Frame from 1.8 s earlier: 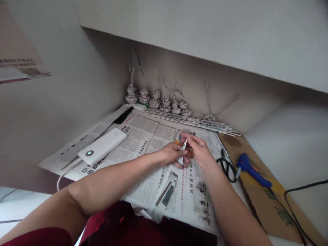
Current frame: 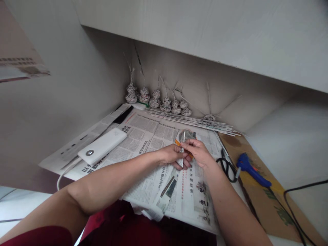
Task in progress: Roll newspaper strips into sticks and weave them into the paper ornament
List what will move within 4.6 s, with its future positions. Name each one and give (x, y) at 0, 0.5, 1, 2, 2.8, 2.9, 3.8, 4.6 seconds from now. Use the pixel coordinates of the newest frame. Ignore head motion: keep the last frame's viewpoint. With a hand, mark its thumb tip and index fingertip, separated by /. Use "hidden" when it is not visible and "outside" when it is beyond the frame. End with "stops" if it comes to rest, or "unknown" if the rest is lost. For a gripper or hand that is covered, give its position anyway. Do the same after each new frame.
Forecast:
newspaper strip rolled into a stick: (176, 173) (177, 171) (178, 169) (181, 164) (182, 163) (182, 162) (184, 161) (184, 160)
right hand: (182, 143)/(184, 147) (184, 141)/(183, 144) (183, 143)/(184, 147) (184, 142)/(183, 146) (186, 141)/(186, 144) (185, 142)/(183, 144) (188, 140)/(188, 142) (189, 139)/(186, 140)

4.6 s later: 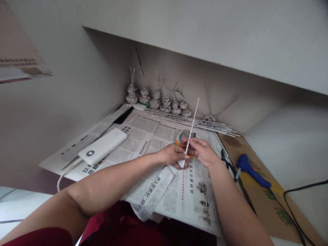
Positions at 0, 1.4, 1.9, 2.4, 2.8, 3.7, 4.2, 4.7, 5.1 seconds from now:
newspaper strip rolled into a stick: (184, 161) (185, 160) (184, 158) (184, 156) (184, 155) (186, 153) (186, 152) (187, 150) (188, 147)
left hand: (194, 158)/(190, 163) (194, 157)/(191, 163) (192, 153)/(190, 160) (192, 153)/(189, 159) (192, 152)/(188, 158) (193, 156)/(191, 162) stops

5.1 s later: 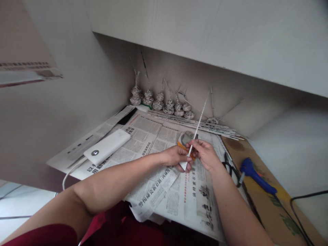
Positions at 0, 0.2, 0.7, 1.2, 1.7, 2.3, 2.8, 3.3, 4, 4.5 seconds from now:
newspaper strip rolled into a stick: (191, 150) (190, 150) (191, 148) (191, 147) (193, 147) (193, 143) (192, 142) (191, 140) (193, 138) (196, 133)
right hand: (192, 141)/(190, 144) (191, 143)/(188, 144) (192, 142)/(190, 144) (192, 143)/(191, 144) (194, 141)/(191, 144) (193, 141)/(193, 145) (190, 142)/(188, 142) (194, 141)/(193, 132) (191, 143)/(187, 144) (192, 143)/(190, 144)

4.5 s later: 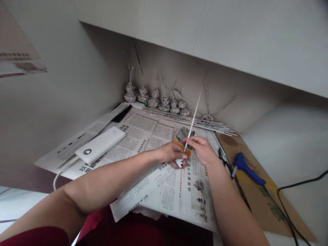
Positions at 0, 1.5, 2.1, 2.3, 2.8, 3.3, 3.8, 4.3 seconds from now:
newspaper strip rolled into a stick: (191, 129) (195, 119) (198, 119) (197, 116) (197, 115) (195, 115) (202, 115) (201, 114)

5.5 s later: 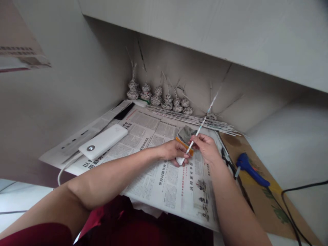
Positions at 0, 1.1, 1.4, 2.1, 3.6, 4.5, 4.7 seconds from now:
newspaper strip rolled into a stick: (208, 113) (240, 132) (219, 150) (196, 158) (180, 175) (175, 174) (176, 177)
left hand: (193, 157)/(191, 158) (174, 137)/(172, 135) (160, 113)/(158, 114) (144, 108)/(145, 109) (147, 107)/(148, 110) (150, 109)/(150, 112) (151, 109)/(150, 112)
right hand: (192, 137)/(192, 141) (190, 135)/(187, 133) (192, 132)/(188, 129) (191, 175)/(198, 157) (183, 198)/(184, 195) (175, 177)/(176, 183) (177, 176)/(176, 188)

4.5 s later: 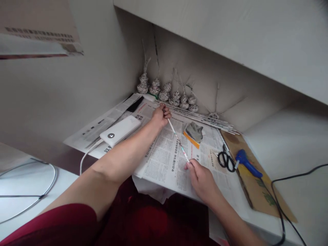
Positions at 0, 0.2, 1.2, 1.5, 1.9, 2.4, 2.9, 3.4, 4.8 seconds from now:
newspaper strip rolled into a stick: (188, 161) (190, 164) (185, 166) (192, 164) (193, 165) (190, 164) (190, 157) (193, 155) (192, 162)
right hand: (189, 163)/(189, 169) (191, 162)/(190, 173) (185, 155)/(183, 165) (193, 180)/(193, 176) (214, 200)/(213, 219) (209, 203)/(211, 212) (188, 157)/(188, 160) (189, 151)/(188, 154) (200, 184)/(201, 186)

